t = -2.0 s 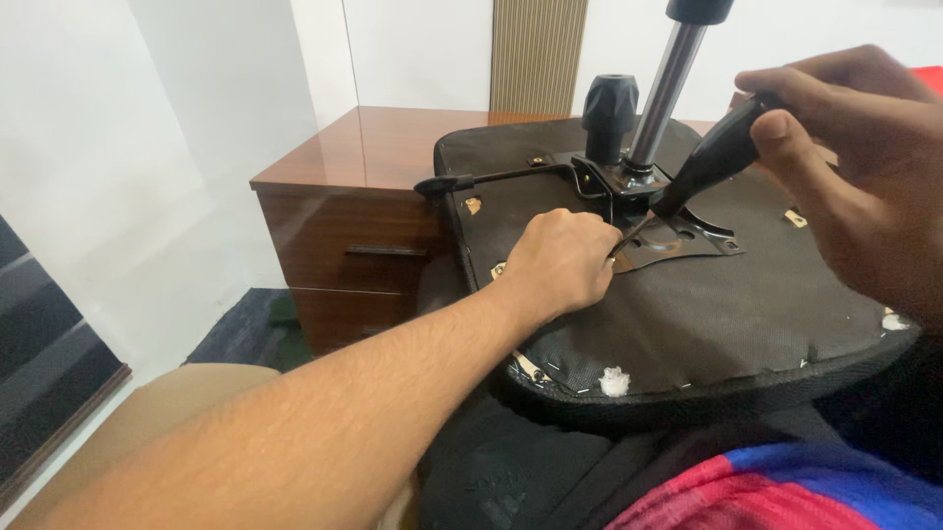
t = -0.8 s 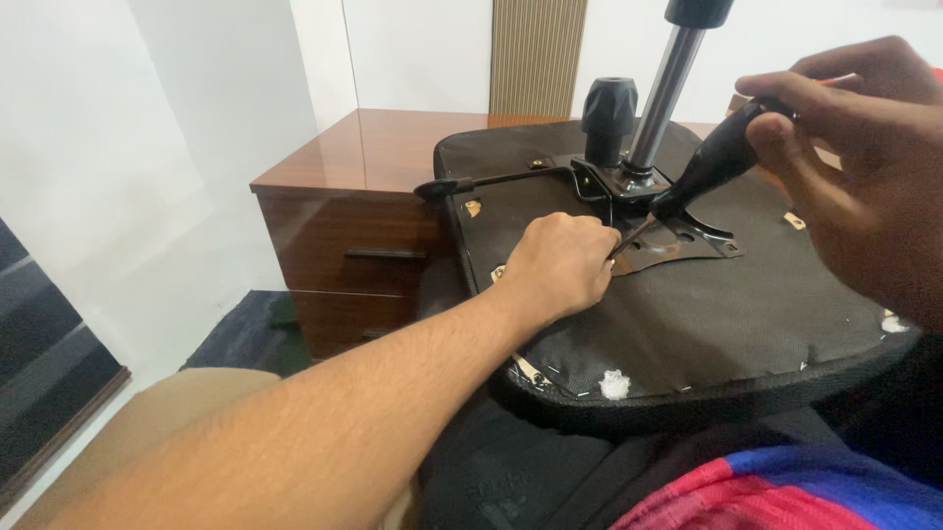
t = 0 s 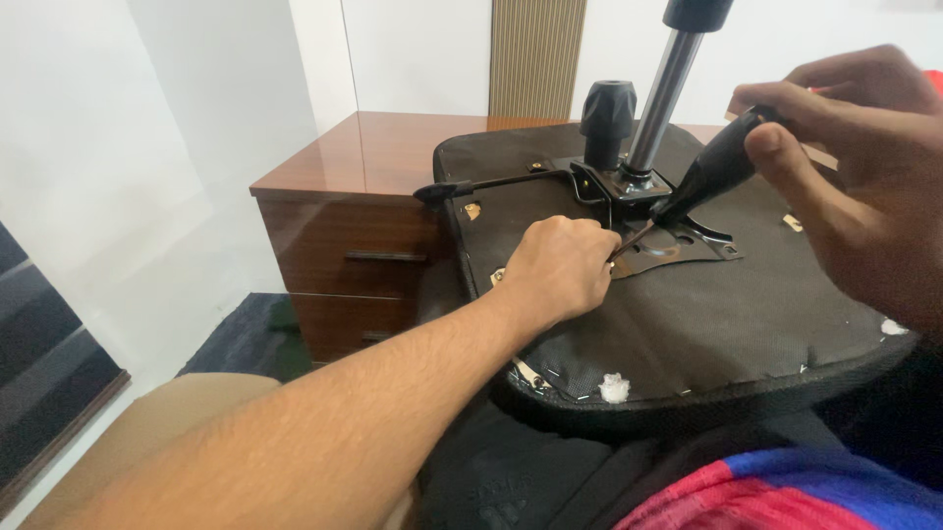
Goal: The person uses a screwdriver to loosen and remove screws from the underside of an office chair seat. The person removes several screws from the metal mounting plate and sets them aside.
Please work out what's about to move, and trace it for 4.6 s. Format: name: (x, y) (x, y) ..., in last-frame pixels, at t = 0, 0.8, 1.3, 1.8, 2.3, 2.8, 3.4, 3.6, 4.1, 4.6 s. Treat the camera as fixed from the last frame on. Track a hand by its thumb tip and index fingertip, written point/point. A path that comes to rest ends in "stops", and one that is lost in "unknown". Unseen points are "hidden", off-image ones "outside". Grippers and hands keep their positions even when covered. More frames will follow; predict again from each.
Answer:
right hand: (735, 150)/(742, 122) (755, 136)/(751, 104) (745, 151)/(753, 95) (762, 143)/(750, 107) (741, 143)/(754, 111) (768, 129)/(757, 84) (748, 143)/(750, 107) (749, 141)/(751, 86) (756, 139)/(752, 102) (741, 140)/(753, 106)

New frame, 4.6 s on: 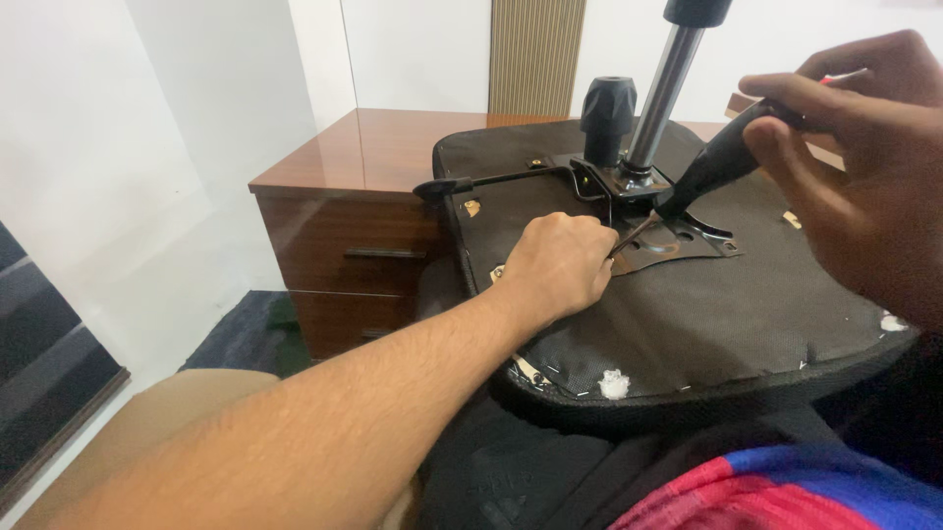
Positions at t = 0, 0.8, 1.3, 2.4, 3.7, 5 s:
right hand: (744, 134)/(756, 99) (761, 136)/(749, 113) (751, 133)/(762, 92) (745, 137)/(761, 84) (759, 128)/(777, 57) (775, 121)/(755, 83)

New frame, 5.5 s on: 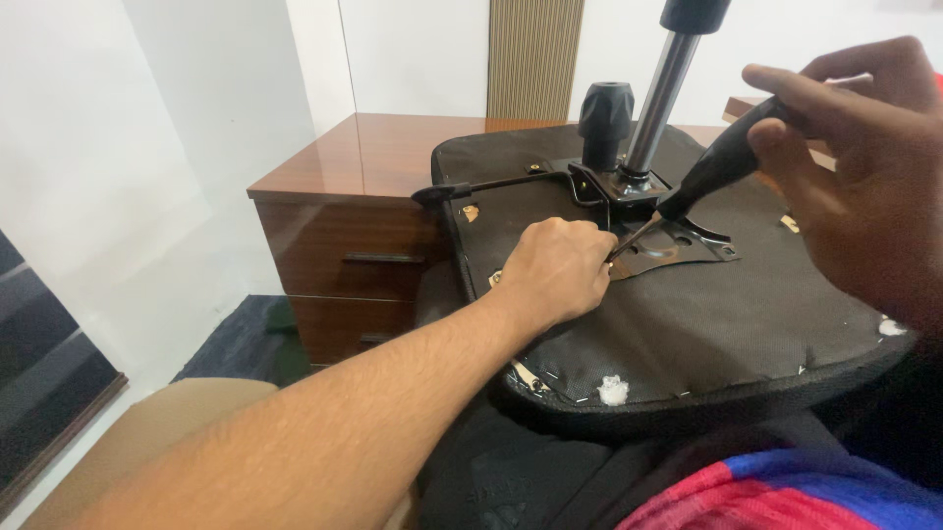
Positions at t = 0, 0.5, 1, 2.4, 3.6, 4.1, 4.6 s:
right hand: (761, 130)/(766, 83) (759, 132)/(764, 78) (748, 136)/(762, 96) (747, 134)/(747, 89) (749, 136)/(760, 84) (761, 127)/(755, 97) (751, 135)/(756, 85)

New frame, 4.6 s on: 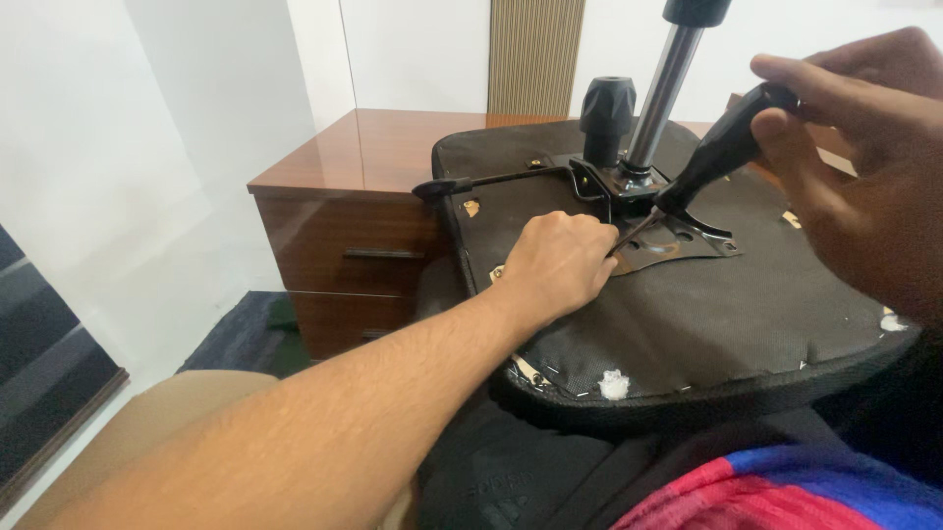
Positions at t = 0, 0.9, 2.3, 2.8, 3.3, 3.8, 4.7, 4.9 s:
black-handled screwdriver: (706, 162) (707, 161) (724, 161) (734, 186) stops
right hand: (756, 127)/(762, 76) (761, 127)/(762, 78) (788, 109)/(804, 54) (775, 122)/(792, 85) (778, 120)/(791, 81) (774, 121)/(787, 82) stops

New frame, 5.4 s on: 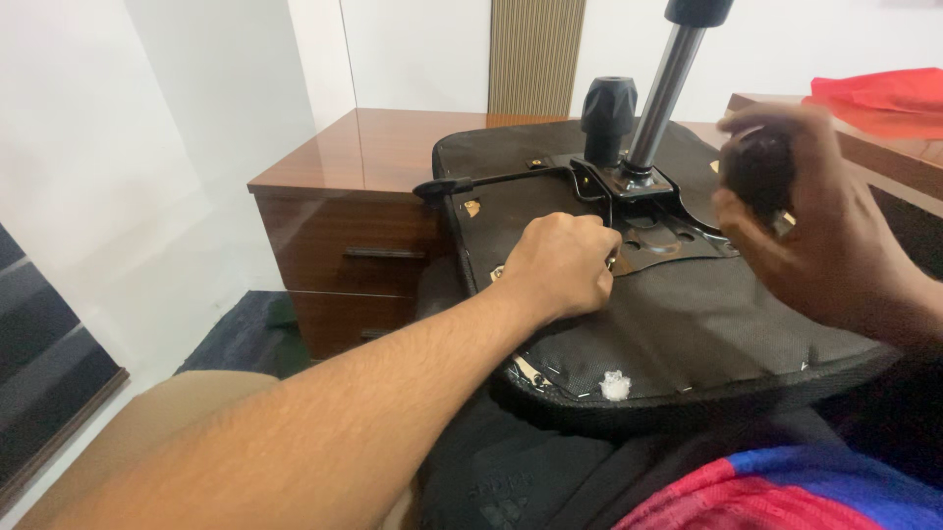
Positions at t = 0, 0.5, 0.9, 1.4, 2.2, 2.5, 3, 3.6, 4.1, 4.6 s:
black-handled screwdriver: (757, 180) (738, 338) (742, 340) (749, 342) stops
left hand: (597, 269)/(601, 262) (606, 268)/(598, 262) (609, 263)/(608, 261) (605, 260)/(614, 251) (615, 262)/(602, 257) (613, 263)/(600, 255) (605, 266)/(625, 240) (602, 264)/(621, 246) stops
right hand: (718, 198)/(737, 119) (654, 280)/(643, 249) (658, 288)/(634, 241) (664, 299)/(630, 245) (654, 300)/(624, 248) (648, 306)/(619, 257) (655, 301)/(627, 259) (650, 303)/(621, 255) stops

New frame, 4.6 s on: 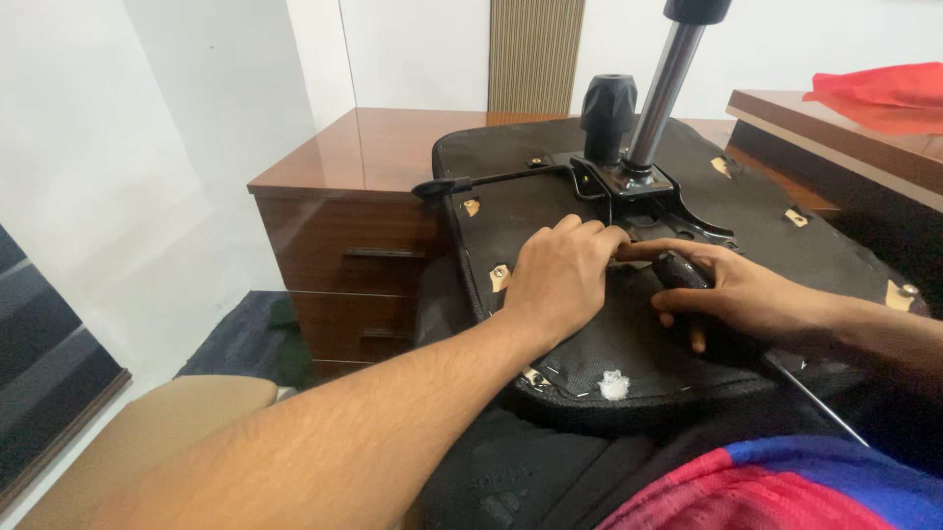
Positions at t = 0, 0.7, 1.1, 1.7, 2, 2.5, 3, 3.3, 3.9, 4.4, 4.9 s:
left hand: (598, 258)/(616, 247) (606, 256)/(619, 239) (605, 258)/(617, 246) (611, 261)/(601, 259) (612, 260)/(602, 255) (607, 261)/(595, 259) (609, 259)/(604, 248) (610, 262)/(605, 262) stops
right hand: (646, 300)/(616, 250) (650, 303)/(621, 248) (648, 303)/(619, 250) (650, 300)/(637, 262) (650, 299)/(626, 264) (648, 304)/(615, 259) stops

